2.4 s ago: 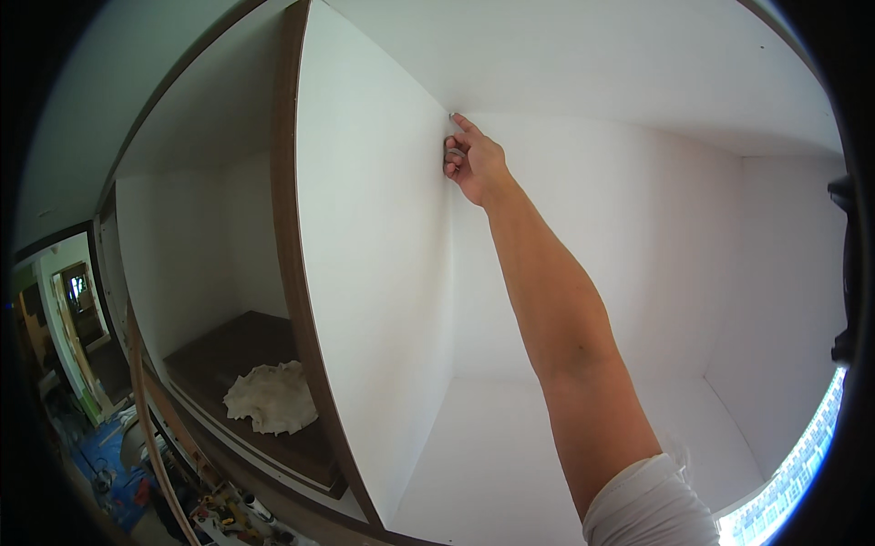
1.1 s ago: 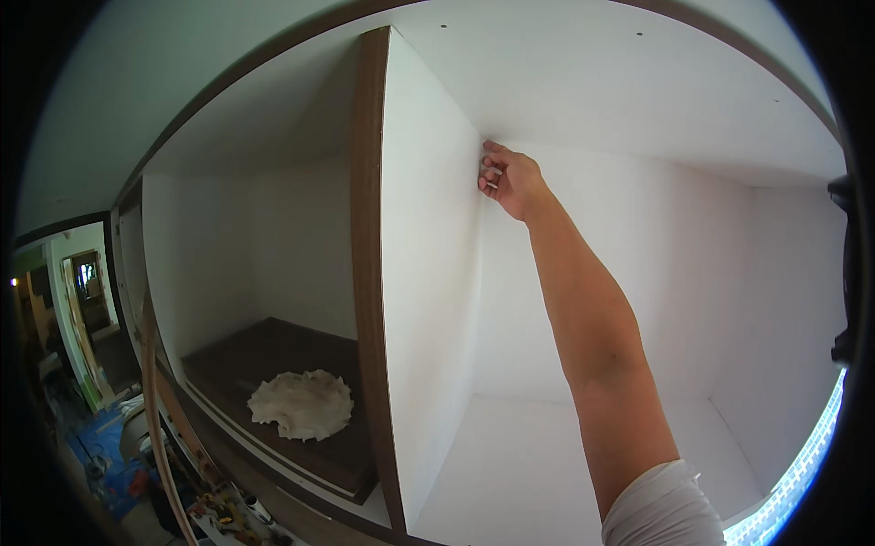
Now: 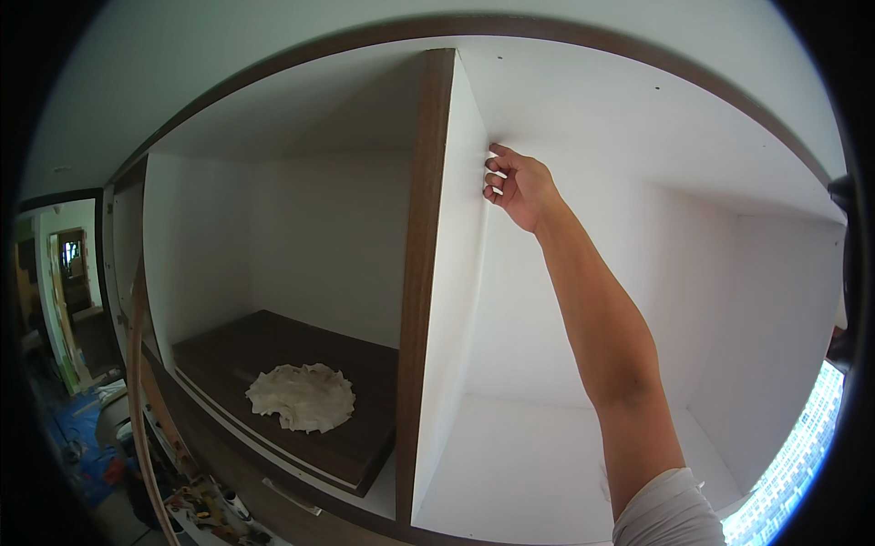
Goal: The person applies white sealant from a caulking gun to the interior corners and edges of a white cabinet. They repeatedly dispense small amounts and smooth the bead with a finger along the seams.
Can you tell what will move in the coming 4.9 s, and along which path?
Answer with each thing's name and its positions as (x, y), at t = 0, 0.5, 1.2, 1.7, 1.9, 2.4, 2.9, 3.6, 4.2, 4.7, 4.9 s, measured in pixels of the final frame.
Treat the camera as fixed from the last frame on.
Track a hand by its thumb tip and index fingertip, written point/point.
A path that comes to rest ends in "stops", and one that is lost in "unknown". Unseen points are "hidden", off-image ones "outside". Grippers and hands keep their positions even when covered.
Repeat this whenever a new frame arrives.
right hand: (500, 162)/(491, 149) (509, 162)/(491, 146) (501, 161)/(495, 158) (498, 142)/(490, 141) (533, 179)/(504, 172) (631, 493)/(638, 480) (637, 509)/(653, 498) outside outside outside outside

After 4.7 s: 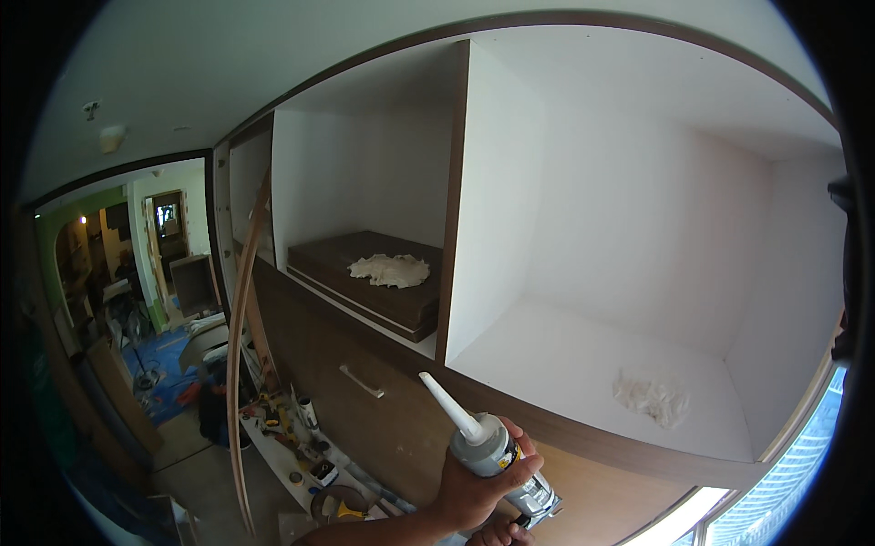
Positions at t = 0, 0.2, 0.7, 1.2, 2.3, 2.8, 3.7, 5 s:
caulking gun with sealant cartridge: (503, 468) (504, 467) (499, 471) (480, 455) (467, 415) (481, 402) (487, 404) (490, 400)
left hand: (534, 464)/(516, 436) (534, 466)/(516, 438) (526, 471)/(507, 442) (520, 456)/(501, 434) (497, 423)/(476, 407) (513, 410)/(507, 381) (510, 417)/(502, 396) (515, 413)/(505, 396)
right hand: (506, 520)/(503, 539) (502, 519)/(502, 537) (501, 519)/(503, 537) (535, 519)/(531, 500) (492, 359)/(492, 341) (539, 124)/(538, 111) (533, 110)/(527, 91) (524, 100)/(521, 91)

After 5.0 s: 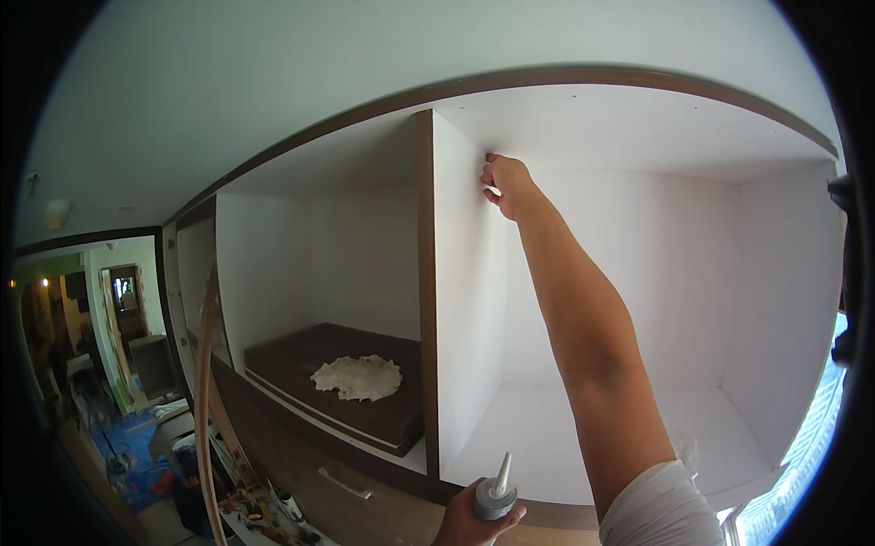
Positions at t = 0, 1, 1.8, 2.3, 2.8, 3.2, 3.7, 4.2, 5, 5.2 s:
caulking gun with sealant cartridge: (495, 502) (507, 521) (529, 532) (532, 535) (529, 536) (500, 539) (492, 539) (486, 512) (490, 499) (491, 500)
left hand: (524, 510)/(509, 495) (538, 511)/(514, 485) (571, 531)/(546, 509) (576, 533)/(554, 514) (569, 532)/(550, 519) (538, 525)/(516, 512) (539, 535)/(507, 520) (518, 515)/(493, 502) (522, 502)/(506, 493) (523, 502)/(505, 494)
right hand: (486, 171)/(480, 159) outside outside outside outside outside outside/(522, 527) (514, 488)/(506, 464) (483, 169)/(477, 154) (479, 165)/(474, 150)

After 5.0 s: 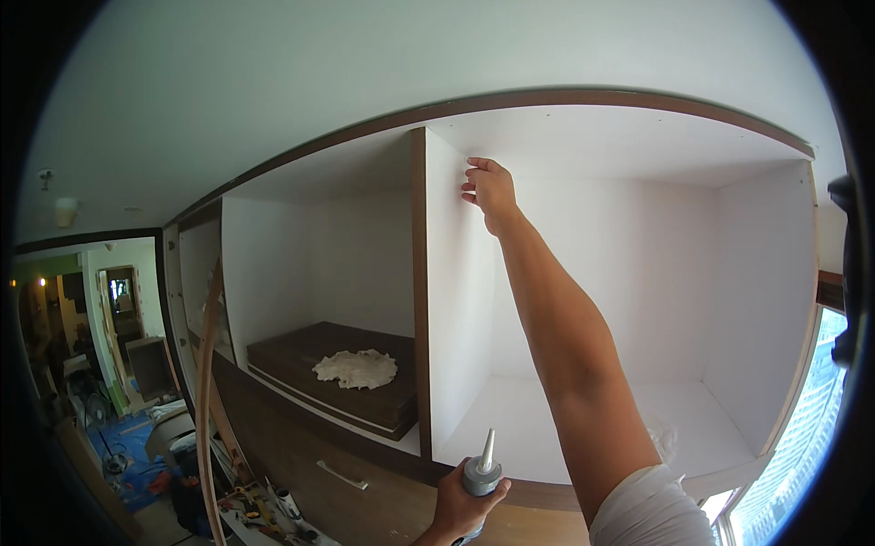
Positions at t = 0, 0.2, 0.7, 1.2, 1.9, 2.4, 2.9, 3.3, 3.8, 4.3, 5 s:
caulking gun with sealant cartridge: (480, 480) (480, 481) (484, 479) (486, 478) (485, 477) (484, 477) (473, 482) (495, 493) (510, 519) (508, 520) (496, 524)
left hand: (509, 483)/(494, 476) (510, 483)/(494, 476) (512, 482)/(497, 472) (514, 481)/(498, 469) (513, 482)/(496, 474) (512, 481)/(495, 469) (503, 479)/(489, 472) (509, 471)/(486, 457) (557, 508)/(535, 491) (553, 513)/(530, 495) (524, 511)/(500, 495)
right hand: (471, 177)/(466, 163) (467, 174)/(463, 160) (464, 175)/(462, 156) (441, 166)/(444, 146) (470, 178)/(469, 165) (439, 162)/(432, 144) (574, 463)/(542, 448) outside outside outside outside

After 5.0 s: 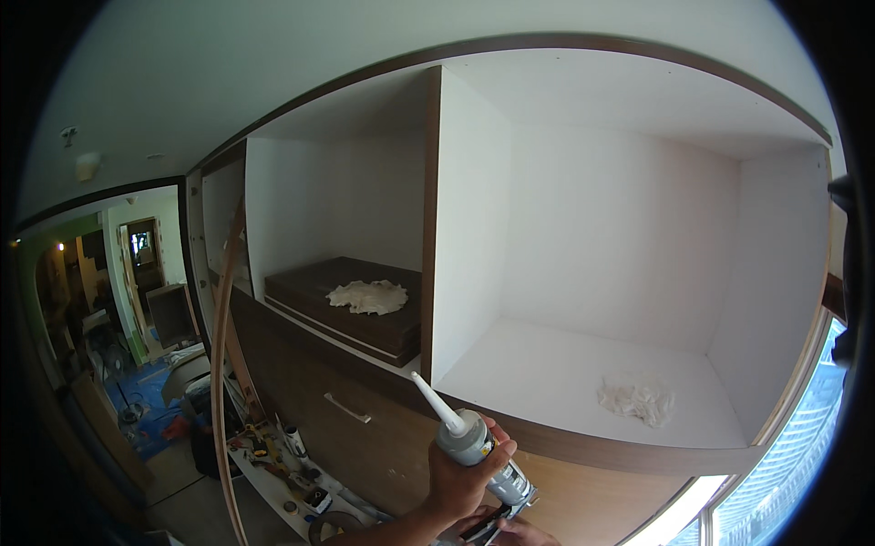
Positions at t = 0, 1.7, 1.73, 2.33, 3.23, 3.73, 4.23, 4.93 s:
caulking gun with sealant cartridge: (483, 457) (473, 426) (473, 428) (476, 425) stops
left hand: (511, 447)/(490, 427) (494, 431)/(481, 399) (494, 431)/(483, 399) stops
right hand: (492, 524)/(478, 521) (478, 138)/(473, 119) (474, 129)/(470, 111) (465, 104)/(462, 87) (441, 97)/(447, 76) (471, 110)/(469, 92) (463, 102)/(464, 86) (436, 95)/(436, 76)

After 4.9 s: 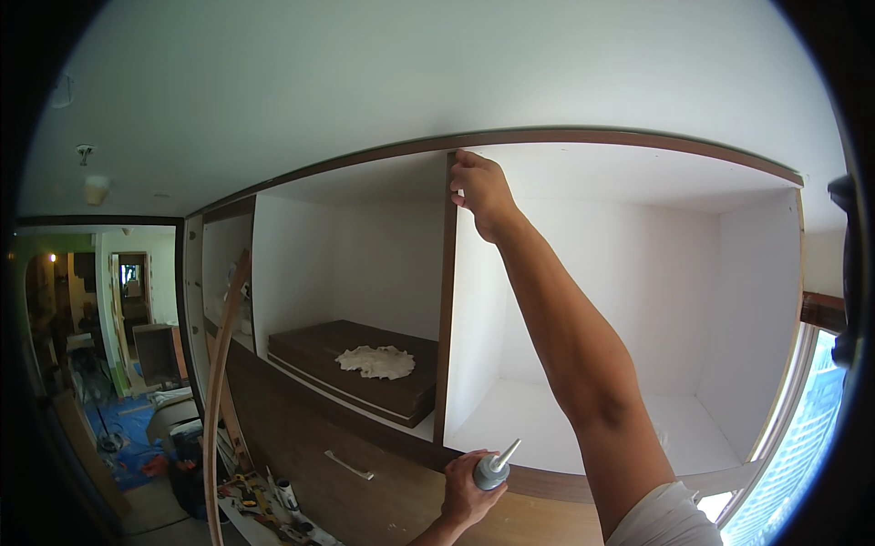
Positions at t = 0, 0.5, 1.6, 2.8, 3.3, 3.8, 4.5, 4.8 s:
caulking gun with sealant cartridge: (489, 472) (485, 475) (463, 484) (510, 482) (490, 493) (497, 487) (510, 485) (509, 486)
left hand: (504, 480)/(496, 455) (501, 482)/(491, 458) (486, 480)/(475, 459) (533, 480)/(522, 460) (492, 472)/(488, 452) (515, 461)/(508, 450) (533, 475)/(520, 460) (532, 479)/(522, 468)
right hand: (453, 179)/(451, 157) (583, 317)/(562, 291) (630, 446)/(637, 443) (627, 438)/(637, 435) (628, 438)/(634, 441) (619, 434)/(625, 427) (623, 441)/(631, 439) (623, 442)/(629, 443)

